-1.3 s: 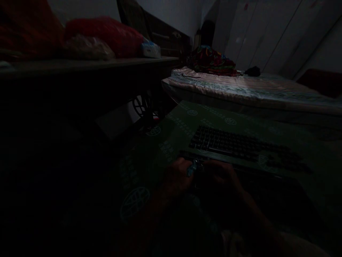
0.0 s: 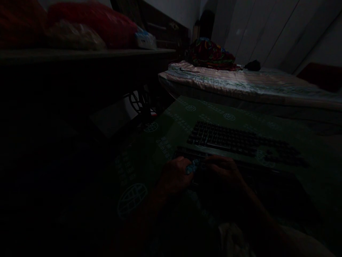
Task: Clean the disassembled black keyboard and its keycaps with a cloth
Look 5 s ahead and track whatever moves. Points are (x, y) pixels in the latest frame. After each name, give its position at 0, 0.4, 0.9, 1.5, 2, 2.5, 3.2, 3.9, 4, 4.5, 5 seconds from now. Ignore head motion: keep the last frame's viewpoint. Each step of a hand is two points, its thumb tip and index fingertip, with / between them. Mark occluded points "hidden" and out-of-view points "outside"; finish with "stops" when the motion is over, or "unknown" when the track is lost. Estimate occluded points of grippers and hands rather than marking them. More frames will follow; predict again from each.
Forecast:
small blue cloth: (192, 167) (192, 167) (195, 166) (194, 166) (196, 170) (197, 173) (198, 171) (199, 172) (200, 173) stops
left hand: (191, 170)/(190, 171) (192, 170)/(193, 169) (194, 171)/(197, 167) (193, 169)/(195, 167) (197, 172)/(199, 170) (197, 176)/(199, 174) (199, 174)/(202, 169) (201, 175)/(203, 170) (202, 177)/(204, 172) (203, 183)/(205, 179) (204, 178)/(206, 173)
right hand: (207, 166)/(204, 167) (209, 165)/(203, 165) (209, 165)/(203, 166) (212, 165)/(207, 167) (213, 166)/(210, 167) (214, 168)/(210, 169) (216, 162)/(211, 163) (216, 164)/(211, 165) (218, 164)/(213, 167) (220, 166)/(216, 169) (220, 164)/(215, 166)

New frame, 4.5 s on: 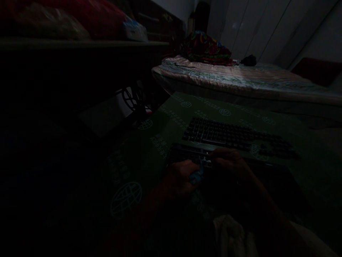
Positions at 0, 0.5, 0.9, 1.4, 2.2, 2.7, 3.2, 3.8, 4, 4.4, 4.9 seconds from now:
small blue cloth: (197, 174) (197, 172) (198, 171) (197, 171) (195, 171) (198, 169) (196, 172) (193, 168) stops
left hand: (198, 179)/(200, 176) (198, 175)/(201, 169) (197, 176)/(202, 169) (195, 176)/(201, 168) (194, 175)/(197, 171) (196, 174)/(200, 166) (195, 176)/(199, 172) (192, 171)/(194, 168) (190, 170)/(193, 166) (191, 174)/(196, 168) (192, 172)/(195, 167)
right hand: (214, 162)/(210, 165) (215, 160)/(209, 162) (217, 159)/(212, 161) (217, 158)/(211, 160) (215, 159)/(209, 162) (210, 158)/(205, 159) (213, 159)/(207, 161) (217, 155)/(213, 155) (213, 159)/(209, 158) (209, 160)/(203, 160) (210, 155)/(207, 155)

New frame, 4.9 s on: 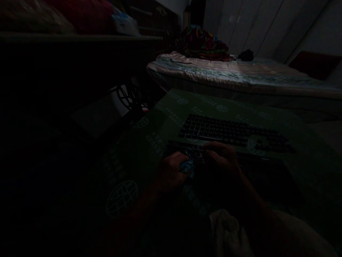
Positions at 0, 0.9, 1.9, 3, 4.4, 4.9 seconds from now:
small blue cloth: (188, 166) (188, 164) (184, 163) (182, 163) (176, 162) (172, 161)
left hand: (188, 169)/(191, 164) (189, 167)/(191, 163) (182, 166)/(183, 165) (183, 166)/(185, 165) (174, 166)/(174, 168) (171, 164)/(174, 164)
right hand: (206, 152)/(203, 152) (201, 157)/(195, 158) (197, 158)/(191, 158) (194, 158)/(188, 156) (188, 161)/(182, 159) (183, 165)/(176, 158)

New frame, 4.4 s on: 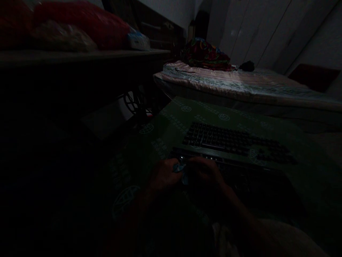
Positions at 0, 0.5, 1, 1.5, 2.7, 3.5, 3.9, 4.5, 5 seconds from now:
small blue cloth: (181, 168) (176, 167) (177, 167) (175, 170) (177, 170) (177, 174) (170, 163) stops
left hand: (179, 173)/(179, 174) (176, 170)/(178, 170) (176, 171)/(177, 173) (173, 177)/(174, 177) (177, 178)/(177, 179) (179, 180)/(176, 178) (171, 168)/(170, 168) (170, 165)/(173, 161) (171, 166)/(175, 163)
right hand: (192, 168)/(187, 165) (187, 172)/(180, 165) (189, 165)/(184, 164) (189, 168)/(184, 169) (190, 171)/(184, 168) (191, 171)/(190, 171) (191, 168)/(188, 165) (184, 152)/(184, 153) (182, 163)/(178, 163)

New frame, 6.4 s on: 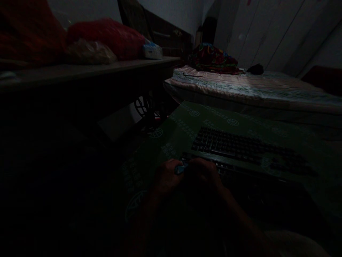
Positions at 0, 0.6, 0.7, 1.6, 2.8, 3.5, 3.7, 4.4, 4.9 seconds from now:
small blue cloth: (181, 168) (178, 167) (178, 166) (179, 168) (175, 173) (174, 169) (175, 168) (174, 169) (171, 164)
left hand: (180, 171)/(184, 168) (181, 171)/(182, 170) (181, 170)/(182, 168) (183, 173)/(184, 170) (178, 177)/(178, 177) (180, 173)/(178, 173) (181, 171)/(179, 170) (179, 172)/(177, 172) (174, 161)/(170, 158)
right hand: (194, 169)/(187, 167) (192, 170)/(185, 168) (191, 170)/(184, 168) (192, 168)/(186, 167) (191, 172)/(185, 173) (189, 173)/(183, 171) (188, 171)/(182, 168) (188, 171)/(183, 171) (198, 161)/(197, 161)

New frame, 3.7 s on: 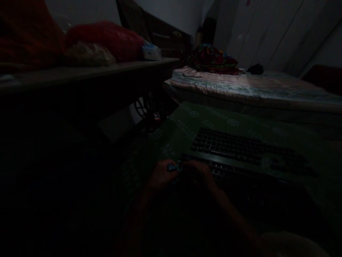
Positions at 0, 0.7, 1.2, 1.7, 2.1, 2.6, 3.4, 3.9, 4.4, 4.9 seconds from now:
small blue cloth: (174, 168) (173, 170) (169, 164) (166, 161) (170, 175) (180, 176) (181, 178) stops
left hand: (180, 172)/(178, 171) (178, 173)/(176, 173) (172, 162)/(169, 159) (170, 162)/(166, 163) (173, 178)/(174, 174) (180, 178)/(182, 175) (182, 182)/(184, 176) (180, 184)/(183, 182) (180, 184)/(184, 180) (183, 185)/(185, 180)
right hand: (187, 172)/(181, 169) (187, 172)/(182, 172) (197, 161)/(196, 162) (215, 155)/(213, 155) (223, 182)/(220, 179) (203, 174)/(201, 175) (192, 188)/(187, 183) (192, 190)/(186, 184) stops

